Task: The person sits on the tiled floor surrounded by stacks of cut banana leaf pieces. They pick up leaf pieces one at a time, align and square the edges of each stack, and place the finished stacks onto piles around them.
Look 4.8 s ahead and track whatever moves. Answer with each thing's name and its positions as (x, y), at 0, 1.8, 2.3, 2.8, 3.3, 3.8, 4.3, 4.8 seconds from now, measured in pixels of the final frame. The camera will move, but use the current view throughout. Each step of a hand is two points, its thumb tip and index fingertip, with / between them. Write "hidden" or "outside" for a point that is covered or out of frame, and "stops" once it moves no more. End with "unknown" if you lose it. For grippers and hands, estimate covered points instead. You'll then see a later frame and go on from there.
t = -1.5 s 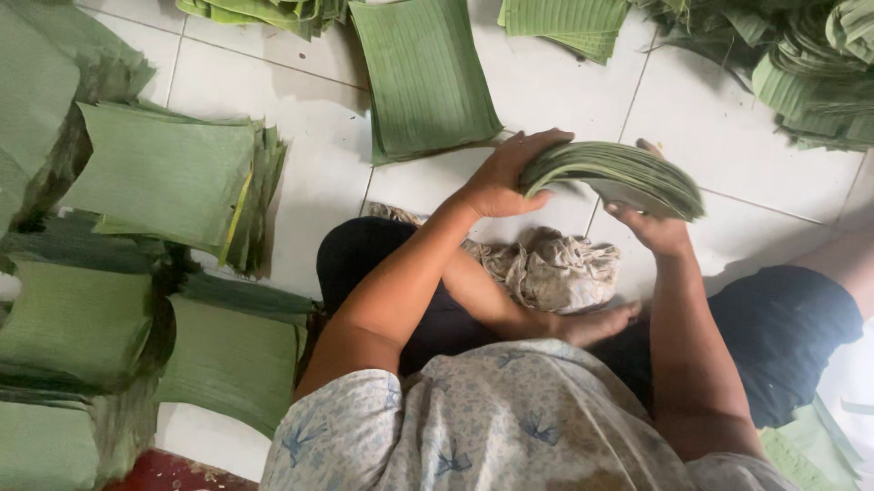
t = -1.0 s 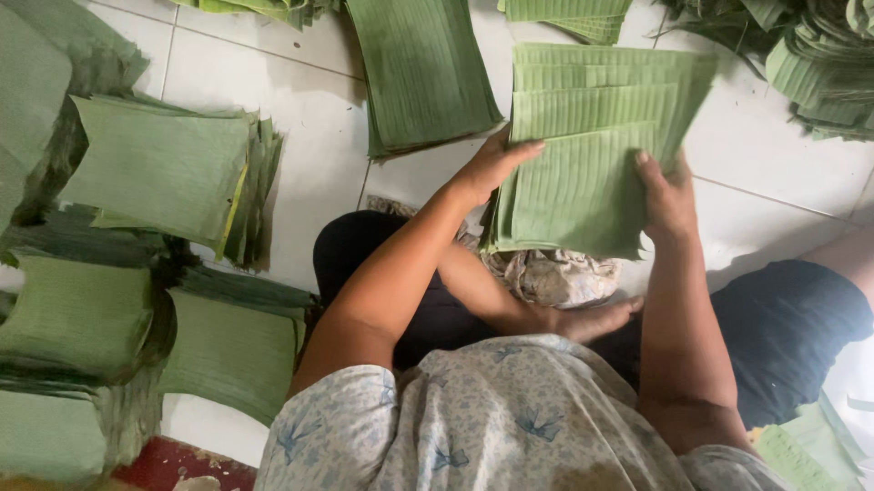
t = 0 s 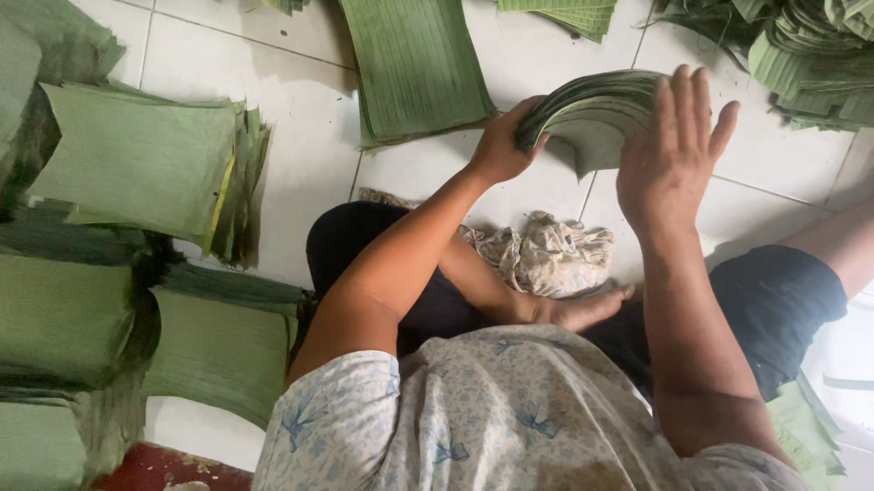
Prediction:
thick stack of cut banana leaves: (594, 112) (576, 125) (566, 108) (561, 113) (578, 118) (577, 119) (571, 127) (666, 126)
left hand: (546, 136)/(543, 99) (510, 129)/(511, 113) (522, 132)/(521, 99) (527, 139)/(526, 95) (525, 135)/(528, 102) (532, 137)/(528, 88) (533, 141)/(524, 83) (528, 140)/(540, 99)
right hand: (641, 142)/(666, 92) (805, 184)/(827, 163) (615, 110)/(625, 75) (612, 116)/(611, 105) (610, 90)/(615, 43) (618, 72)/(616, 67) (602, 106)/(607, 102) (706, 133)/(706, 137)

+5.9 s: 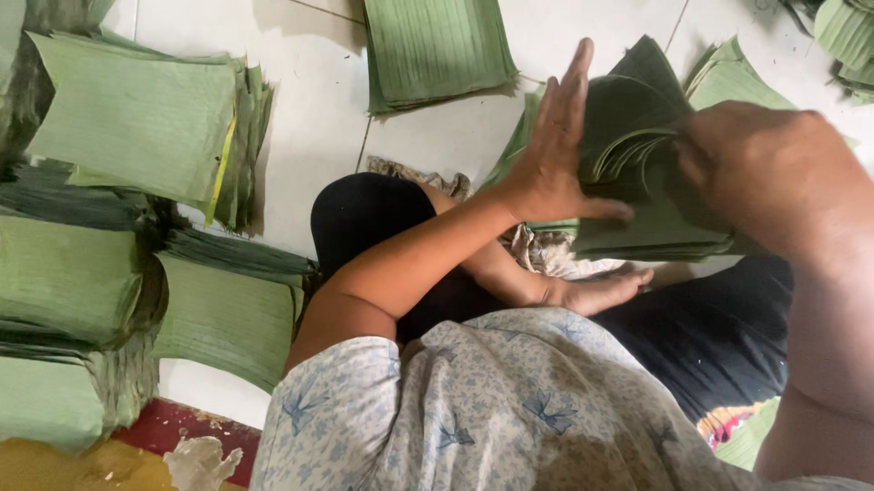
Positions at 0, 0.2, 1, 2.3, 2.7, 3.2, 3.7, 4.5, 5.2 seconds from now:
thick stack of cut banana leaves: (649, 164) (633, 184) (619, 164) (643, 123) (660, 100) (289, 157) (240, 288) (233, 293) (223, 326)
thin stack of large banana leaf sheets: (737, 89) (737, 89) (737, 89) (737, 89) (737, 89) (737, 89) (737, 89) (737, 89) (749, 177)
left hand: (629, 217)/(581, 70) (617, 185)/(577, 46) (562, 148)/(576, 107) (547, 129)/(560, 99) (555, 121)/(570, 75) (262, 178)/(241, 158) (248, 316)/(231, 309) (287, 250)/(230, 246) (225, 283)/(171, 281)
right hand: (681, 149)/(699, 141) (679, 181)/(688, 166) (790, 140)/(706, 106) (631, 161)/(634, 142) (650, 139)/(658, 122) (589, 141)/(580, 137) (608, 156)/(599, 144) (674, 182)/(672, 168) (783, 165)/(751, 144)

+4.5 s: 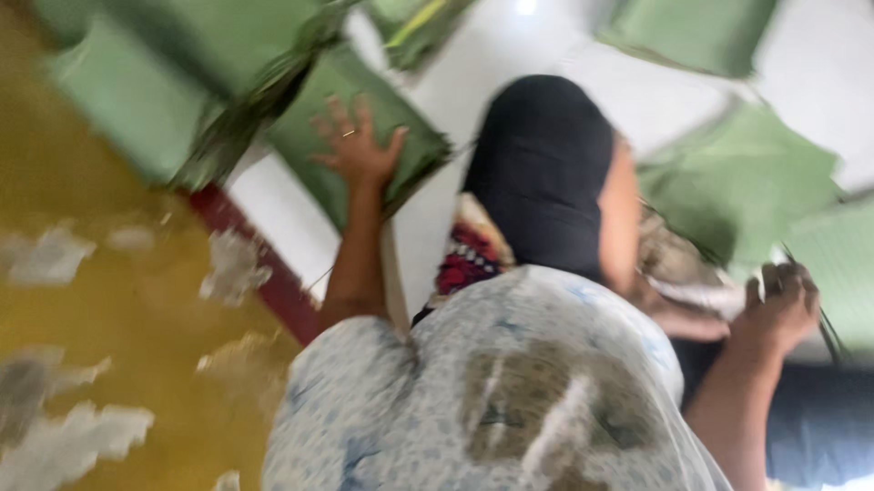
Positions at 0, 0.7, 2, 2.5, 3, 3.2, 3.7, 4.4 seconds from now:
thick stack of cut banana leaves: (358, 134) (333, 157) stops
thin stack of large banana leaf sheets: (836, 273) (871, 260) (868, 238) (856, 264) outside outside outside outside
stack of long banana leaf sheets: (690, 30) (690, 30) (690, 30) outside outside outside (704, 26) outside
left hand: (404, 131)/(358, 95) (338, 124)/(293, 93) outside outside outside outside outside outside
right hand: (796, 277)/(800, 265) outside outside outside outside (833, 13)/outside outside (786, 3)/outside

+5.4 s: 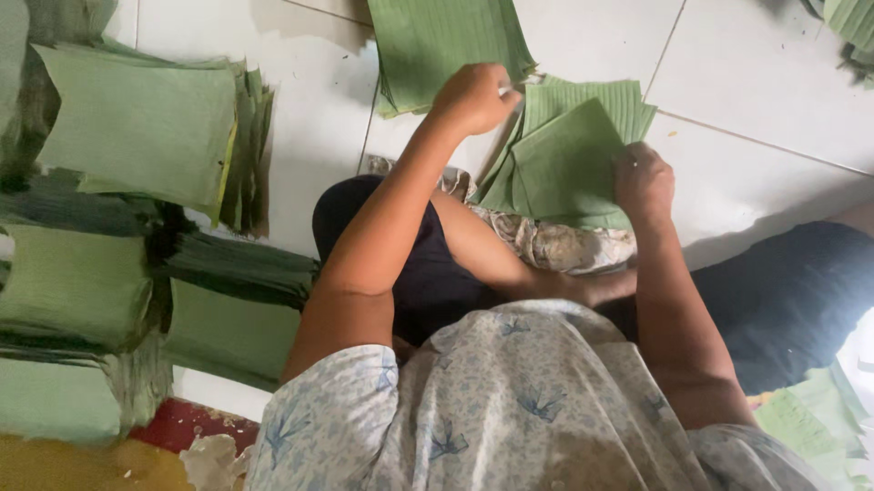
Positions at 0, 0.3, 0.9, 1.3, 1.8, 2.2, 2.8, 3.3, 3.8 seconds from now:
small bunch of banana leaf pieces: (574, 130) (574, 130) (575, 153) (578, 149) (577, 148) (651, 119) (492, 172) (398, 113) (117, 235)
single ribbed banana leaf piece: (571, 164) (630, 126) (820, 324) (794, 449) (794, 449) (794, 449) hidden hidden hidden
left hand: (514, 92)/(497, 76) (553, 115)/(522, 89) (535, 138)/(505, 120) (522, 124)/(506, 117) (540, 131)/(525, 127) (560, 126)/(568, 91) (381, 218)/(373, 185) (353, 182)/(340, 162) (120, 277)/(108, 276)
right hand: (616, 157)/(628, 152) (662, 146)/(662, 140) (833, 291)/(853, 279) (837, 328)/(849, 312) (605, 154)/(608, 147) (642, 151)/(646, 136) (523, 186)/(519, 156) (492, 115)/(496, 77) (596, 138)/(592, 118)

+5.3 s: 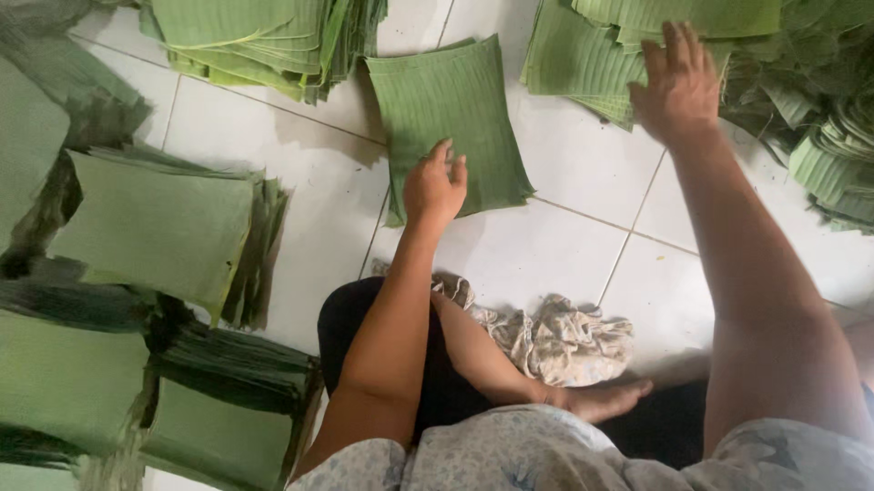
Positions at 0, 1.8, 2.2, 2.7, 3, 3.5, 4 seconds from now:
loose bundle of banana leaf offcuts: (683, 16) (756, 42) (746, 18) (748, 33) (822, 42) (821, 44) hidden
left hand: (464, 162)/(452, 143) (459, 178)/(449, 156) (462, 175)/(450, 148) (459, 181)/(443, 149) (461, 180)/(446, 148) stops
right hand: (629, 85)/(646, 32) (782, 49)/(847, 35) (676, 83)/outside (717, 35)/outside (786, 76)/(848, 14) (766, 95)/(853, 11) unknown

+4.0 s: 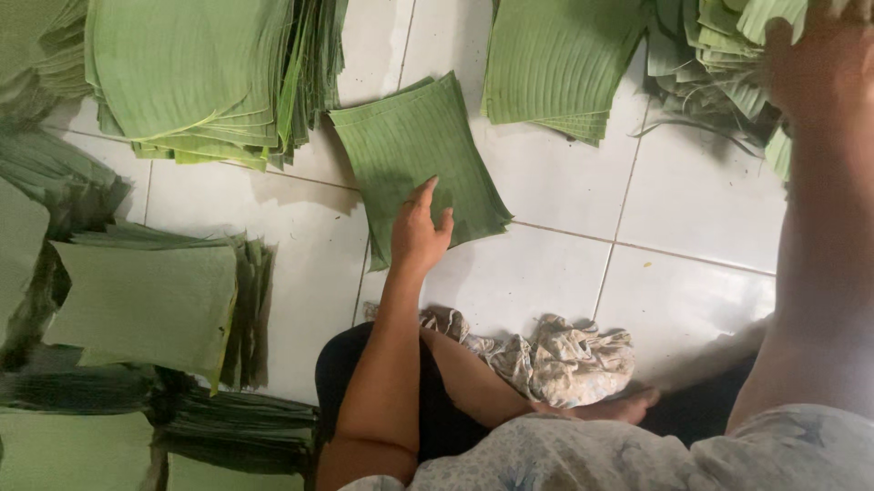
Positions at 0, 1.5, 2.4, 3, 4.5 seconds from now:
fanned stack of light green banana leaves: (560, 61) (531, 56) (626, 225) outside (615, 392)
left hand: (448, 211)/(433, 177) (460, 214)/(442, 180) (442, 189)/(401, 151) (638, 389)/(672, 359) (525, 280)/(516, 246)

